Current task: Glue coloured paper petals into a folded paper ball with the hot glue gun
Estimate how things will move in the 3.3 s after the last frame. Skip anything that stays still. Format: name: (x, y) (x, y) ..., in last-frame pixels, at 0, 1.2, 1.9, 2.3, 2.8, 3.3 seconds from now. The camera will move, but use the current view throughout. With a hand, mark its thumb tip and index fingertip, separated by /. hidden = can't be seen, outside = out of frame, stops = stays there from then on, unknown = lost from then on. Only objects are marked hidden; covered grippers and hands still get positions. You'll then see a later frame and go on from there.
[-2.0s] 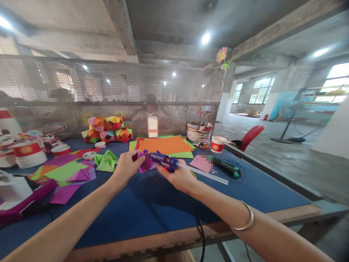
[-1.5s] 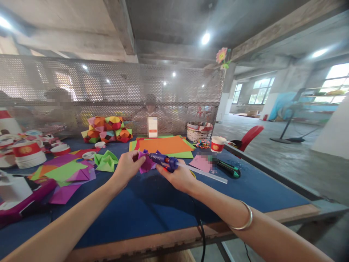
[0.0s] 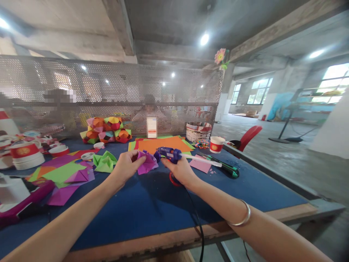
blue hot glue gun: (168, 154) (167, 156) (166, 156) (165, 157) (164, 158) (160, 161)
partly assembled purple paper ball: (146, 162) (150, 170) stops
left hand: (149, 158)/(147, 160) (157, 168)/(157, 170) (156, 168)/(157, 170) (155, 169)/(157, 171) (155, 170)/(154, 174) unknown
right hand: (160, 158)/(158, 154) (155, 164)/(160, 163) (155, 164)/(160, 164) (154, 166)/(158, 167) (152, 166)/(158, 168) (155, 168)/(155, 166)

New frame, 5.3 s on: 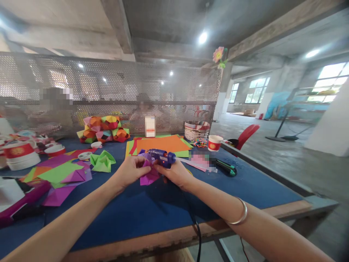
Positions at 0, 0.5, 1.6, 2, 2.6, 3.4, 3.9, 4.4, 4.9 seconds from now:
blue hot glue gun: (162, 157) (160, 160) (165, 156) (165, 155) (166, 155) (168, 154) (172, 151) (168, 154) (164, 156)
partly assembled purple paper ball: (148, 169) (149, 170) (149, 166) (149, 167) (150, 167) (151, 164) (152, 160) (151, 163) (150, 167)
left hand: (153, 169)/(146, 173) (152, 173)/(155, 172) (152, 167)/(153, 169) (153, 167)/(154, 168) (153, 167)/(154, 166) (159, 160)/(155, 157) (153, 159)/(149, 166) (147, 166)/(143, 171) (148, 170)/(143, 174)
right hand: (152, 167)/(154, 167) (156, 169)/(154, 168) (155, 165)/(158, 167) (156, 165)/(159, 164) (155, 164)/(158, 165) (156, 165)/(160, 163) (161, 161)/(166, 158) (155, 163)/(162, 160) (155, 167)/(160, 164)

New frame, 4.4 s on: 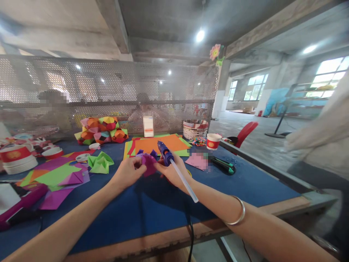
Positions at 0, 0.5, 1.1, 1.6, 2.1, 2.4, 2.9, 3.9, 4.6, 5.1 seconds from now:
left hand: (145, 166)/(141, 171) (146, 170)/(140, 175) (158, 164)/(157, 159) (155, 164)/(152, 173) (157, 164)/(158, 160) (151, 168)/(155, 161) (160, 176)/(161, 165) (159, 166)/(156, 162) (157, 164)/(154, 163) (145, 158)/(143, 159)

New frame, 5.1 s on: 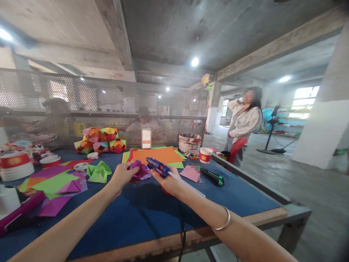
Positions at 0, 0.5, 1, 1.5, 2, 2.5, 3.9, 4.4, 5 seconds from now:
blue hot glue gun: (159, 167) (155, 172) (155, 172) (155, 172) (156, 173) (164, 162) hidden (159, 166) (159, 167)
partly assembled purple paper ball: (141, 170) (139, 170) (140, 170) (140, 170) (140, 170) (142, 170) (145, 178) stops
left hand: (143, 168)/(141, 169) (142, 168)/(139, 170) (143, 168)/(140, 171) (142, 168)/(140, 170) (141, 167)/(139, 168) (145, 167)/(143, 168) (152, 179)/(150, 181) (148, 178)/(148, 180) (146, 178)/(147, 181)
right hand: (151, 170)/(151, 171) (150, 177)/(151, 177) (151, 177)/(151, 176) (151, 176)/(152, 177) (152, 176)/(153, 178) (155, 167)/(154, 165) unknown

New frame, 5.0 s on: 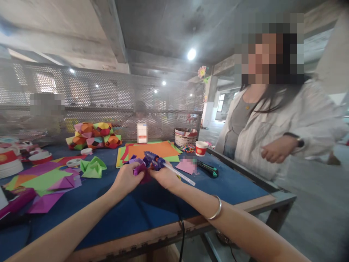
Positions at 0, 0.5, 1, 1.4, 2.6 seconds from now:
blue hot glue gun: (154, 161) (155, 161) (155, 160) (160, 157) (159, 157)
left hand: (141, 172)/(143, 175) (143, 170)/(144, 173) (145, 171)/(145, 173) (147, 158)/(148, 165) (142, 162)/(146, 164)
right hand: (148, 170)/(149, 170) (148, 169)/(150, 170) (149, 170)/(151, 169) (151, 166)/(154, 166) (151, 162)/(150, 162)

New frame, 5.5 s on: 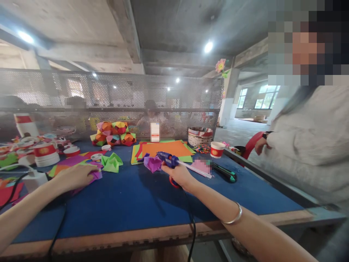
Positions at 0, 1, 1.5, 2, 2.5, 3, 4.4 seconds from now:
magenta folded paper petal: (95, 172) (112, 175) (134, 164) (147, 162) (147, 173) (148, 167) (150, 169)
magenta folded paper petal: (81, 186) (117, 180) (152, 181) stops
left hand: (92, 174)/(100, 171) (114, 183)/(119, 174) (141, 165)/(140, 168) (157, 160)/(149, 167) (150, 176)/(144, 180) (157, 167)/(154, 168) (158, 165)/(157, 171)

